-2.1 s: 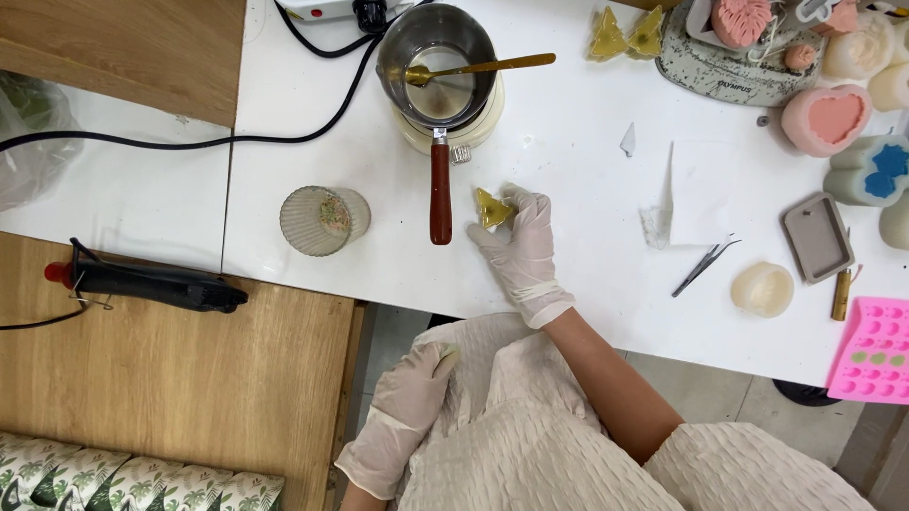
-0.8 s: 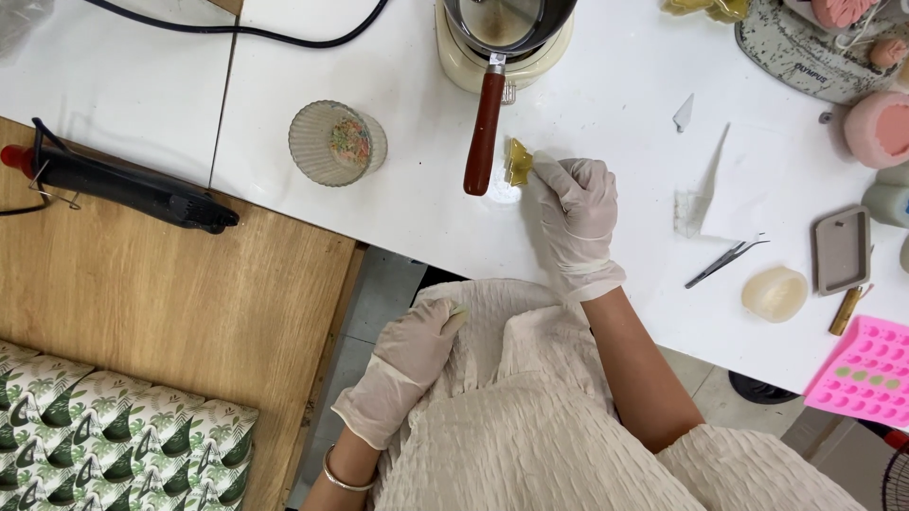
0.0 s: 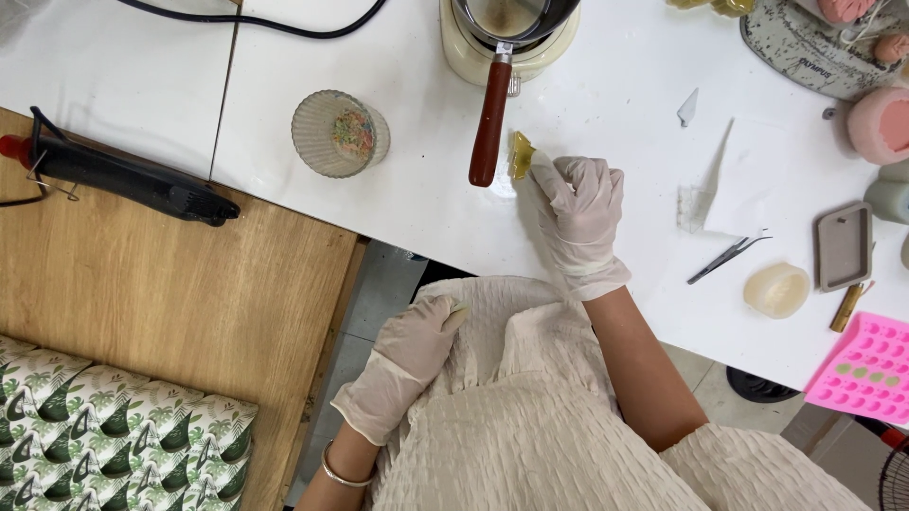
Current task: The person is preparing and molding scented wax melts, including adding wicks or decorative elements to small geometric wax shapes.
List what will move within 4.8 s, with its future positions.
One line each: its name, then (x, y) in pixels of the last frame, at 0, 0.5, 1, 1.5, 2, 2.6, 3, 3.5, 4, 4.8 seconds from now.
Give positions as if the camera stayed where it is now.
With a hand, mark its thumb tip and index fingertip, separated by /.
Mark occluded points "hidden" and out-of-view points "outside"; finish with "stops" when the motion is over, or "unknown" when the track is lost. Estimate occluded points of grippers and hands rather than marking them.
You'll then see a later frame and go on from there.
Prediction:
right hand: (533, 178)/(534, 156) (534, 153)/(539, 157) (526, 188)/(554, 161) (557, 180)/(540, 149) (541, 173)/(523, 157) (526, 187)/(533, 147) (508, 164)/(517, 152) (543, 160)/(548, 146) (527, 165)/(532, 143) (525, 141)/(529, 140)

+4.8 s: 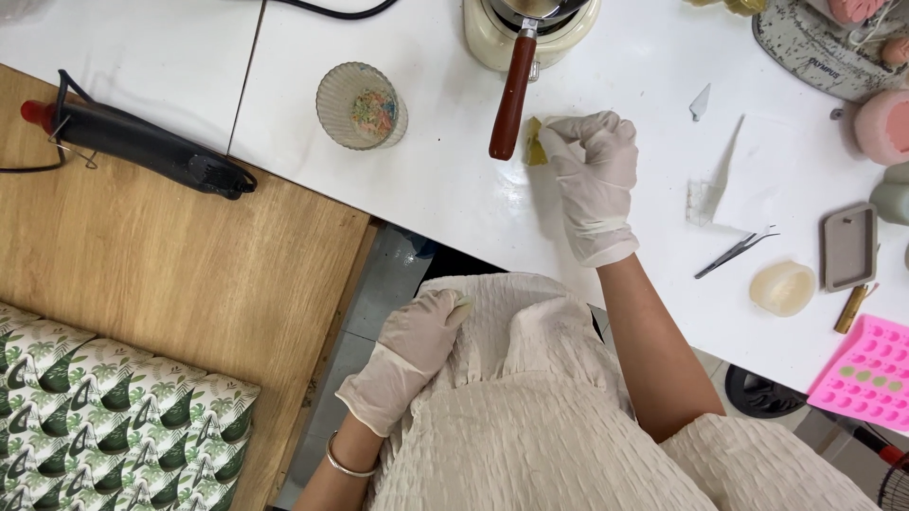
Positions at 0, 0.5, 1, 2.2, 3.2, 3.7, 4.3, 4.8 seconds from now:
yellow tree-shaped wax mold: (535, 142) (536, 142) (533, 144) (532, 145) (540, 143) (544, 141) (550, 139) (582, 125)
right hand: (538, 139)/(542, 138) (552, 146)/(556, 144) (543, 139)/(552, 106) (544, 155)/(547, 146) (509, 164)/(561, 126) (517, 157)/(551, 132) (517, 155)/(549, 130) (539, 140)/(578, 119)

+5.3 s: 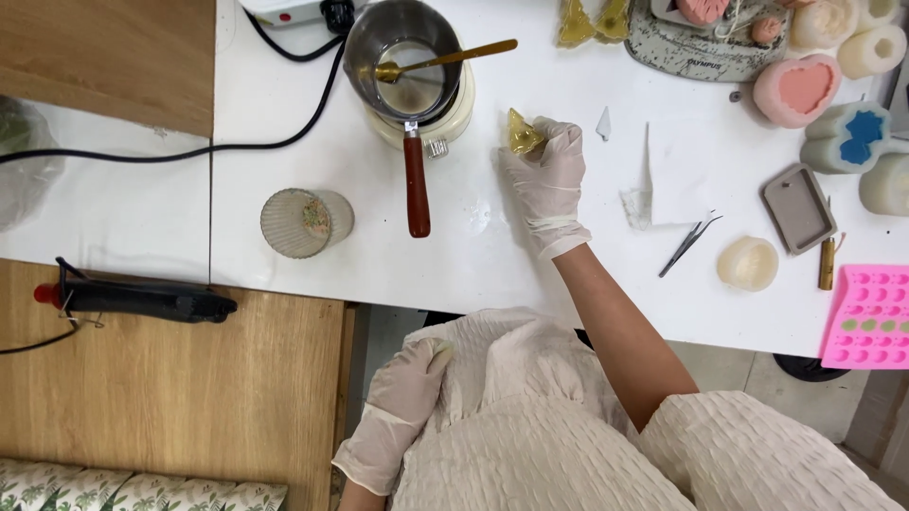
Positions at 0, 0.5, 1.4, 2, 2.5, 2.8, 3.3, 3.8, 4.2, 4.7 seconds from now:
yellow tree-shaped wax mold: (521, 135) (544, 82) (554, 38) (549, 4) stops
left hand: (446, 352)/(435, 356) (440, 332)/(428, 329) (464, 268)/(459, 268) (510, 226)/(491, 234) (512, 79)/(505, 67) (509, 76)/(503, 63) (510, 66)/(503, 52) (512, 54)/(501, 43) (506, 162)/(491, 141) (467, 201)/(458, 184)
right hand: (502, 151)/(533, 125) (513, 107)/(547, 87) (517, 74)/(562, 58) (522, 86)/(561, 61) (598, 180)/(612, 169) (613, 197)/(622, 187) (613, 201)/(621, 191) (603, 175)/(615, 165) (570, 104)/(596, 99) (590, 109)/(601, 105)

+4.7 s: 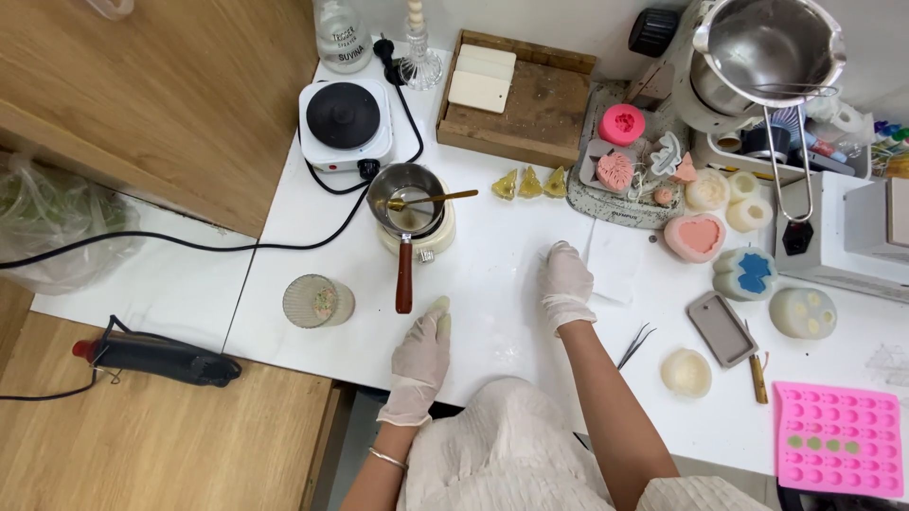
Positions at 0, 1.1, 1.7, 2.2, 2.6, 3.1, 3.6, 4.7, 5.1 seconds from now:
small triangular metal scraper blade: hidden hidden hidden (426, 274) (443, 283) (444, 296) hidden (426, 206) (418, 203)
left hand: (445, 323)/(439, 309) (416, 336)/(409, 330) (419, 339)/(411, 331) (417, 339)/(408, 334) (409, 337)/(402, 334) (430, 341)/(417, 347) (445, 340)/(439, 311) (419, 194)/(419, 185) (422, 179)/(398, 170)
right hand: (550, 259)/(558, 257) (511, 269)/(510, 270) (475, 300)/(471, 303) (467, 291)/(462, 295) (485, 303)/(474, 297) (494, 313)/(500, 317) (465, 336)/(454, 330) (456, 193)/(453, 178) (436, 178)/(440, 176)

